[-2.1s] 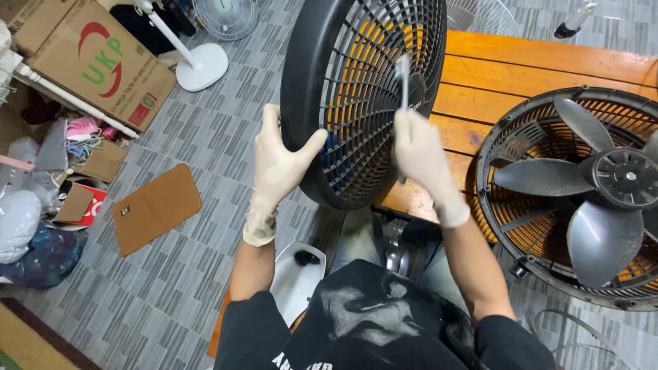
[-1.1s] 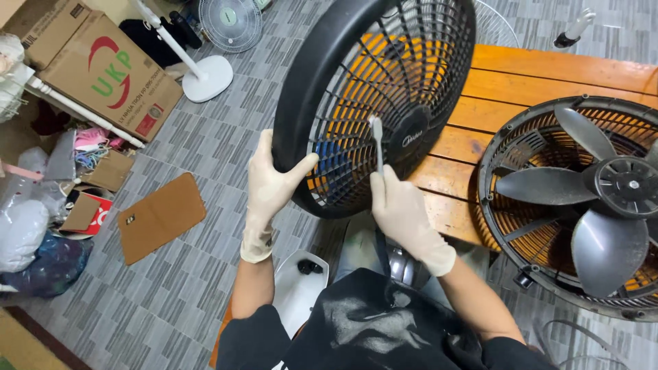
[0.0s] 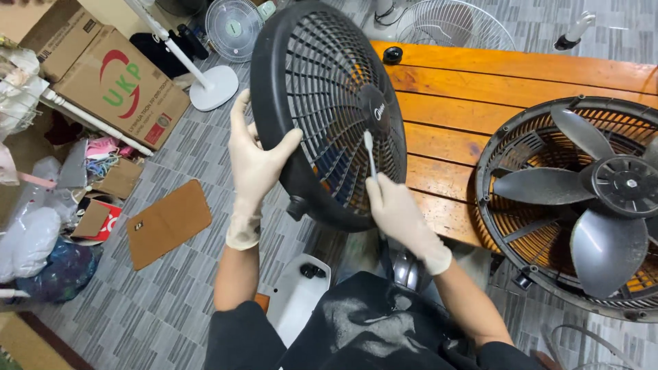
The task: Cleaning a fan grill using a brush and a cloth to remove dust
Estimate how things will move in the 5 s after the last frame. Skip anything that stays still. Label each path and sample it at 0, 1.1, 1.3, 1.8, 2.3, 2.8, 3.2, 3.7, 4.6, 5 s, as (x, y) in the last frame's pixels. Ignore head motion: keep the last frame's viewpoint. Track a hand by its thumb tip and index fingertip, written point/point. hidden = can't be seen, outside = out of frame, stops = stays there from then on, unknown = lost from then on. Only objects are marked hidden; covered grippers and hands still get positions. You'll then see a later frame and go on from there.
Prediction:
black round fan grill: (334, 115) (348, 118) (339, 122) (364, 121) (373, 109) (371, 106) (344, 97) (335, 105) (345, 113) (344, 116)
gray toothbrush: (372, 171) (366, 141) (400, 135) (401, 168) (415, 143) (419, 122) (372, 175) (352, 164) (351, 171) (368, 185)
left hand: (297, 133)/(248, 92) (283, 152)/(243, 105) (284, 152)/(242, 110) (317, 185)/(285, 164) (361, 193)/(340, 180) (354, 197)/(340, 186) (318, 123)/(272, 88) (303, 143)/(258, 106) (294, 168)/(257, 129) (298, 139)/(254, 78)
right hand: (365, 182)/(372, 198) (363, 158)/(372, 173) (395, 144)/(397, 165) (390, 173)/(391, 201) (410, 144)/(411, 181) (406, 124)/(412, 149) (363, 188)/(374, 206) (345, 175)/(359, 196) (350, 185)/(363, 196) (360, 194)/(364, 204)

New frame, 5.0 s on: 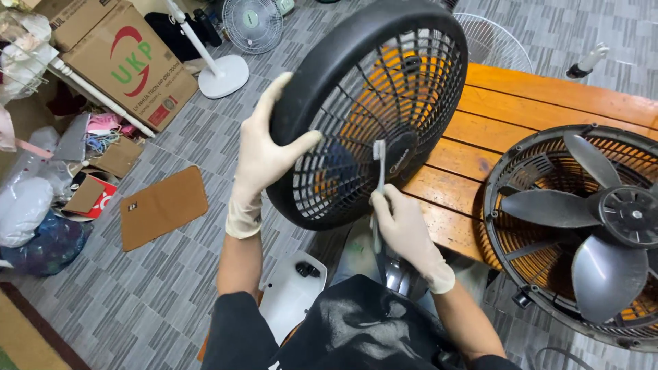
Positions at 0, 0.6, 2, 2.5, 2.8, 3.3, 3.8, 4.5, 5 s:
black round fan grill: (370, 115) (372, 121) (366, 125) (344, 119) (352, 120) (340, 120) (340, 120) (355, 119) (352, 119)
gray toothbrush: (380, 187) (397, 183) (379, 189) (423, 146) (394, 119) (415, 136) (404, 142) (431, 132) (430, 138)
left hand: (322, 133)/(285, 67) (324, 148)/(291, 92) (319, 163)/(284, 110) (290, 155)/(253, 110) (295, 156)/(258, 108) (286, 154)/(247, 111) (279, 150)/(245, 113) (293, 155)/(258, 109) (296, 161)/(260, 114)
right hand: (372, 195)/(374, 206) (385, 182)/(380, 200) (373, 182)/(370, 200) (418, 153)/(411, 161) (396, 125)/(411, 141) (418, 142)/(420, 160) (405, 147)/(408, 164) (432, 132)/(441, 142) (428, 138)/(436, 144)

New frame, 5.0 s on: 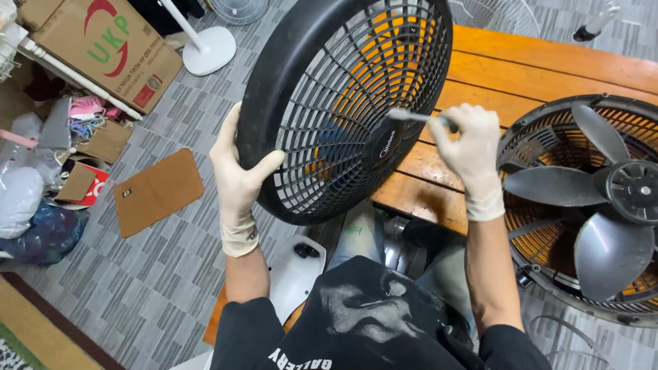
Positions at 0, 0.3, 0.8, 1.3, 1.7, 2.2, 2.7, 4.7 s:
black round fan grill: (347, 103) (346, 107) (348, 107) (340, 105) (337, 103) (334, 103) (339, 97) (367, 95)
gray toothbrush: (432, 120) (439, 115) (432, 119) (454, 106) (427, 111) (432, 99) (414, 123) (430, 114)
left hand: (287, 152)/(246, 100) (287, 153)/(246, 102) (293, 152)/(253, 102) (290, 143)/(248, 96) (284, 126)/(256, 82) (285, 126)/(250, 80) (293, 111)/(260, 65) (328, 75)/(306, 37)
right hand: (429, 120)/(438, 127) (437, 117)/(447, 124) (429, 121)/(443, 122) (450, 108)/(461, 111) (422, 111)/(433, 118) (427, 99)/(440, 105) (409, 124)/(428, 118) (438, 104)/(457, 93)

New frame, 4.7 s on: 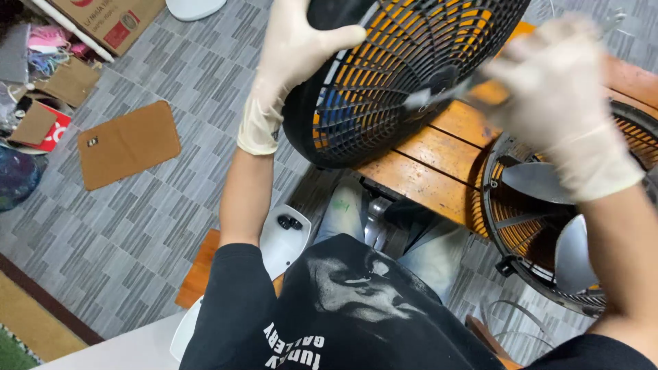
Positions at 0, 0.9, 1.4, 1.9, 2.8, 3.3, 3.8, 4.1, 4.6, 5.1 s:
black round fan grill: (401, 60) (385, 60) (376, 60) (380, 60) (366, 55) (361, 43) (350, 52) (361, 54) (373, 55) (368, 44)
gray toothbrush: (459, 91) (478, 77) (406, 136) (403, 140) (398, 147) (420, 77) (408, 121) (411, 131) (417, 120) (407, 122)
right hand: (469, 82)/(493, 72) (485, 98)/(478, 106) (406, 151)/(410, 136) (407, 158)/(406, 141) (399, 157)/(401, 141) (418, 98)/(419, 83) (403, 137)/(407, 125) (407, 147)/(407, 135) (415, 135)/(415, 119) (404, 140)/(404, 125)

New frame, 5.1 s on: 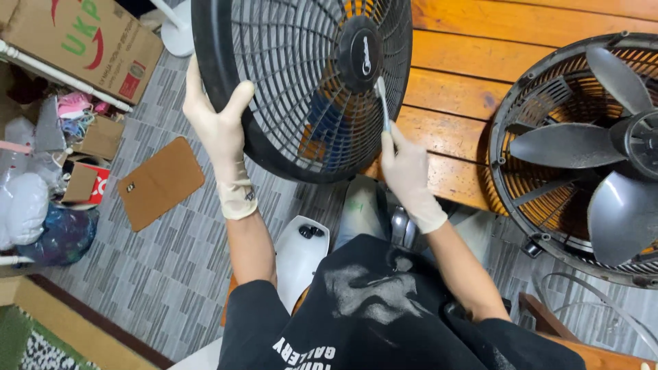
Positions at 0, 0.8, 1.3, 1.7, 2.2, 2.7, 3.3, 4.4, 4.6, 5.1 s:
black round fan grill: (308, 62) (308, 62) (476, 98) (450, 91) (444, 52) (434, 50) (374, 60) (379, 77) stops
gray toothbrush: (387, 118) (394, 118) (563, 192) (587, 207) (549, 194) (537, 194) (410, 158) (359, 101) (375, 67) (385, 91)
left hand: (250, 82)/(216, 47) (257, 92)/(218, 57) (393, 211)/(390, 208) (403, 204)/(406, 208) (341, 171)/(313, 155) (311, 141)/(303, 132) (304, 146)/(295, 142) (323, 151)/(318, 138) stops
right hand: (386, 137)/(385, 121) (395, 133)/(386, 130) (584, 188)/(536, 188) (534, 178)/(543, 212) (504, 176)/(525, 167) (496, 185)/(505, 180) (398, 171)/(417, 159) (363, 105)/(353, 96) (382, 73)/(377, 59) (392, 103)/(388, 82)

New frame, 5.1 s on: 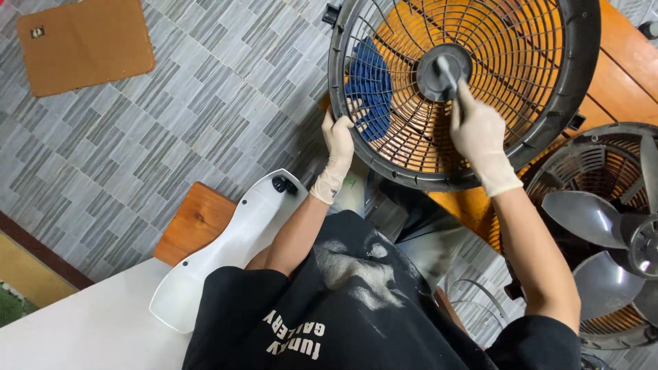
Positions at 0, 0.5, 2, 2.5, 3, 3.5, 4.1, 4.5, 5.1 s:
black round fan grill: (458, 68) (458, 67) (451, 62) (451, 65) (445, 69) (424, 6) (177, 146) (287, 183) (386, 178)
gray toothbrush: (454, 86) (470, 102) (417, 53) (457, 100) (507, 171) (475, 217) (492, 177) (487, 185) (475, 194)
left hand: (349, 122)/(349, 104) (352, 125)/(347, 104) (348, 126)/(344, 105) (347, 127)/(341, 105) (353, 126)/(344, 102) (321, 115)/(304, 96) (181, 220)/(179, 241) (236, 217)/(227, 203) (295, 198)/(292, 183)
right hand: (455, 104)/(461, 77) (468, 117)/(466, 99) (413, 78)/(419, 53) (450, 118)/(451, 110) (498, 195)/(497, 179) (461, 231)/(490, 212) (483, 199)/(497, 186) (480, 190)/(495, 185) (477, 184)/(492, 179)

